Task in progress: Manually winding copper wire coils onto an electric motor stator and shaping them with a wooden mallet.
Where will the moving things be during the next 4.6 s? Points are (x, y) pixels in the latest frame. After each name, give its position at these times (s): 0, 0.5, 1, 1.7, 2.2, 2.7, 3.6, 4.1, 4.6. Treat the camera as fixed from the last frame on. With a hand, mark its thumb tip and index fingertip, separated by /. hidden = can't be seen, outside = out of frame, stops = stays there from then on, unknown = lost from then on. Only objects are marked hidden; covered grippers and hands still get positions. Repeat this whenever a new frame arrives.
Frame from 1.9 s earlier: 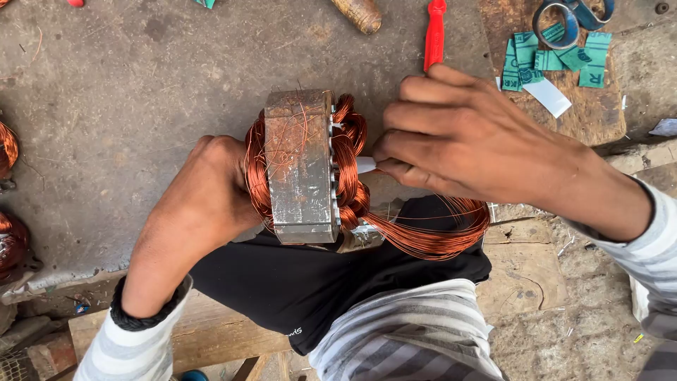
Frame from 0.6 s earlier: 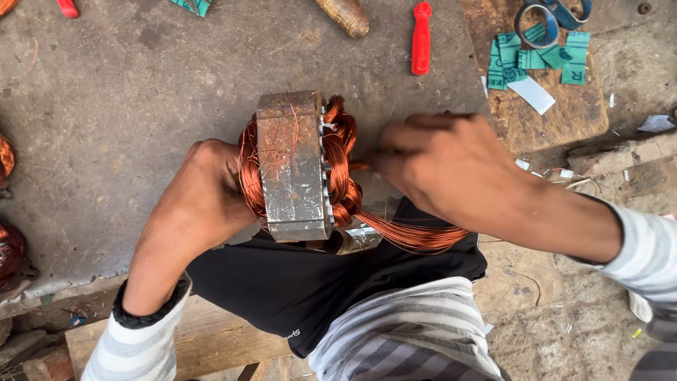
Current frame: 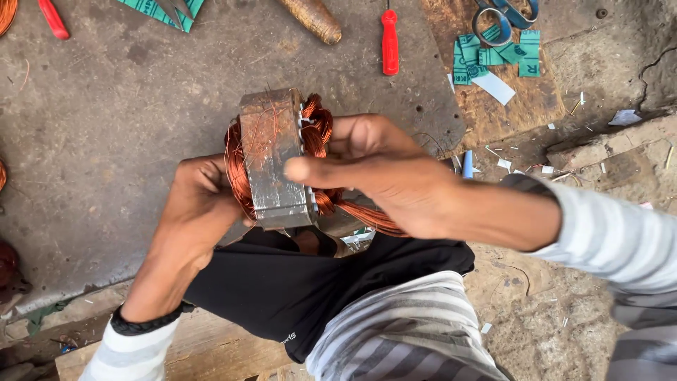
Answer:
steel motor stator with copper windings: (279, 160) (284, 164) (293, 163) (296, 165) (299, 177) (304, 173) (309, 172) (309, 165) (307, 165)
copper wire coil loop: (372, 216) (395, 124) (401, 142) (406, 121) (406, 126) (409, 125) (406, 127) (411, 129) (403, 130)
left hand: (254, 203)/(266, 188) (264, 153)/(268, 134) (289, 167)/(285, 136) (295, 176)/(286, 153) (294, 177)/(286, 158) (292, 176)/(288, 151) (291, 170)/(286, 157) (287, 165)/(285, 155) (294, 166)/(282, 154)
right hand: (297, 175)/(293, 166) (324, 224)/(338, 198) (418, 68)/(391, 99) (429, 82)/(419, 126) (400, 165)/(403, 152) (383, 171)/(370, 152) (425, 146)/(434, 123) (429, 91)/(405, 118) (410, 133)/(402, 140)

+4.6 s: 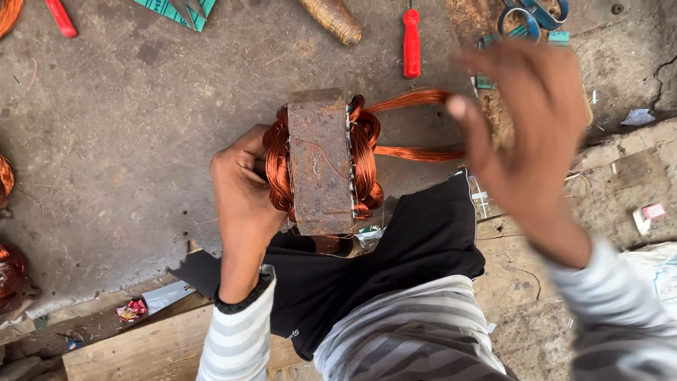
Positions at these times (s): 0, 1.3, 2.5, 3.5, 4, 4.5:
steel motor stator with copper windings: (322, 162) (315, 162) (321, 155) (319, 166) (310, 171) (314, 174)
copper wire coil loop: (425, 125) (432, 117) (435, 134) (383, 141) hidden hidden
left hand: (308, 162)/(295, 150) (305, 160)/(298, 156) (310, 156)/(300, 145) (322, 196)/(317, 165) (279, 197)/(286, 194) (270, 185)/(278, 185)
right hand: (433, 128)/(423, 136) (497, 100)/(465, 92) (470, 140)/(465, 121) (390, 181)/(377, 164) (400, 168)/(391, 156) (387, 178)/(392, 154)

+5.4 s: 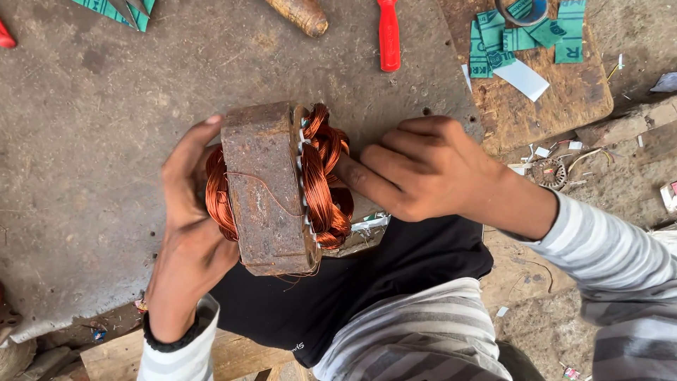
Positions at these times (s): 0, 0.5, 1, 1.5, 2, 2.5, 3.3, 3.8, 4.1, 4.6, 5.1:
steel motor stator with copper windings: (271, 188) (271, 186) (274, 179) (279, 180) (283, 180) (280, 182) (286, 187) (287, 188) (283, 184) (292, 176) (289, 182)
white insulation paper strip: (521, 78) (521, 78) (521, 78) (521, 78) (521, 78) (521, 78) (521, 78) (521, 78) (521, 78) (521, 78) (536, 86)
left hand: (275, 210)/(267, 191) (283, 175)/(264, 143) (284, 177)/(273, 145) (297, 185)/(283, 141) (262, 185)/(258, 184) (275, 189)/(268, 174) (281, 192)/(272, 175) (279, 196)/(270, 173) (270, 190)/(264, 175) (239, 233)/(241, 231) (355, 230)/(227, 142)
right hand: (359, 169)/(349, 155) (347, 176)/(350, 163) (345, 181)/(353, 163) (347, 180)/(349, 167) (357, 186)/(347, 172) (353, 188)/(348, 171) (355, 186)/(358, 174) (358, 183)/(361, 177) (360, 178)/(356, 175) (374, 176)/(362, 166) (521, 142)/(548, 85)

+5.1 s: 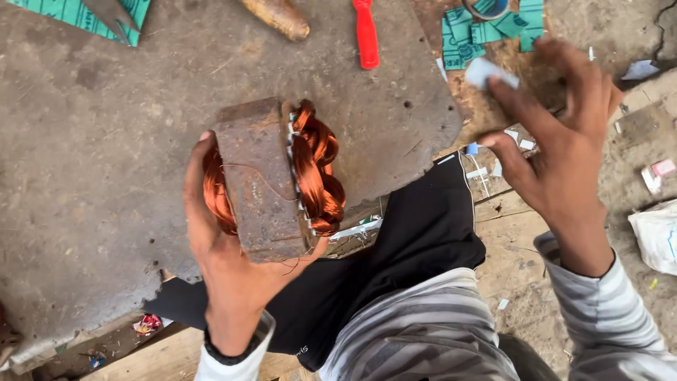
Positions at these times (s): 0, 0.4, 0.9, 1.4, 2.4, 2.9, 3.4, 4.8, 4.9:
steel motor stator with copper windings: (264, 179) (269, 179) (265, 172) (270, 169) (275, 172) (268, 173) (265, 174) (257, 165) (251, 161)
white insulation paper strip: (492, 75) (497, 129) (434, 184) hidden hidden hidden hidden hidden hidden
left hand: (332, 221)/(202, 143) (291, 234)/(266, 157) (288, 236)/(259, 146) (284, 222)/(248, 139) (285, 216)/(253, 143) (281, 223)/(248, 142) (281, 220)/(250, 144) (260, 235)/(155, 151) (236, 229)/(157, 141)
right hand: (483, 128)/(502, 74) (502, 132)/(500, 122) (473, 178)/(452, 177) (332, 203)/(326, 186) (335, 204)/(335, 192) (341, 197)/(330, 183) (333, 196)/(334, 185) (342, 190)/(322, 181) (332, 190)/(312, 176)

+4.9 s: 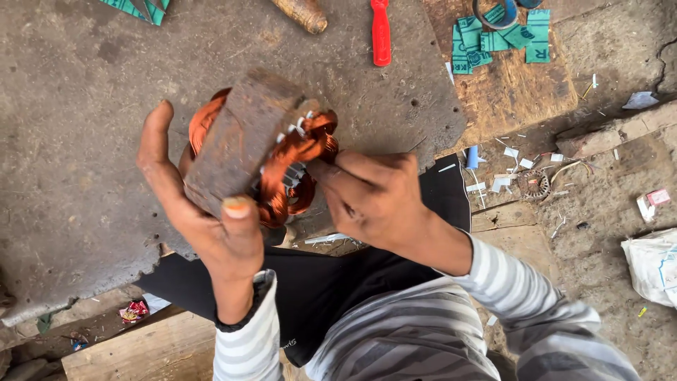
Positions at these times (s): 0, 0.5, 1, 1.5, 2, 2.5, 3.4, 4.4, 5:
steel motor stator with copper windings: (255, 146) (264, 123) (293, 142) (296, 143) (288, 150) (297, 150) (296, 154) (295, 148) (300, 162)
left hand: (235, 202)/(169, 120) (284, 88)/(189, 19) (369, 141)/(286, 8) (367, 135)/(298, 72) (359, 152)/(304, 76) (368, 150)/(306, 66) (376, 166)/(307, 84) (377, 261)/(260, 226) (302, 246)/(269, 75)
right hand: (329, 183)/(311, 167) (325, 203)/(325, 173) (349, 247)/(329, 188) (311, 295)/(316, 217) (324, 215)/(315, 213) (355, 179)/(350, 177) (343, 189)/(349, 187) (384, 172)/(345, 121) (313, 315)/(335, 224)

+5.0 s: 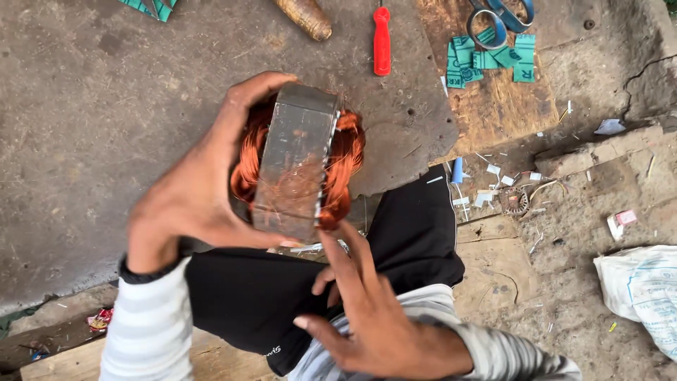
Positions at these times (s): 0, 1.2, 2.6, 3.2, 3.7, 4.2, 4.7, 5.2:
steel motor stator with copper windings: (297, 162) (321, 167) (308, 166) (298, 173) (288, 168) (291, 167) (290, 167) (282, 175)
left hand: (296, 245)/(273, 75) (265, 206)/(270, 176) (256, 184)/(261, 168) (272, 175)/(268, 156) (285, 183)/(286, 156) (290, 181)/(291, 150) (279, 189)/(294, 159) (281, 191)/(284, 149)
right hand: (304, 318)/(328, 225) (379, 189)/(375, 181) (356, 192)/(358, 165) (356, 184)/(355, 165) (356, 187)/(350, 184) (361, 195)/(347, 176) (366, 196)/(349, 175) (346, 183)/(355, 168)

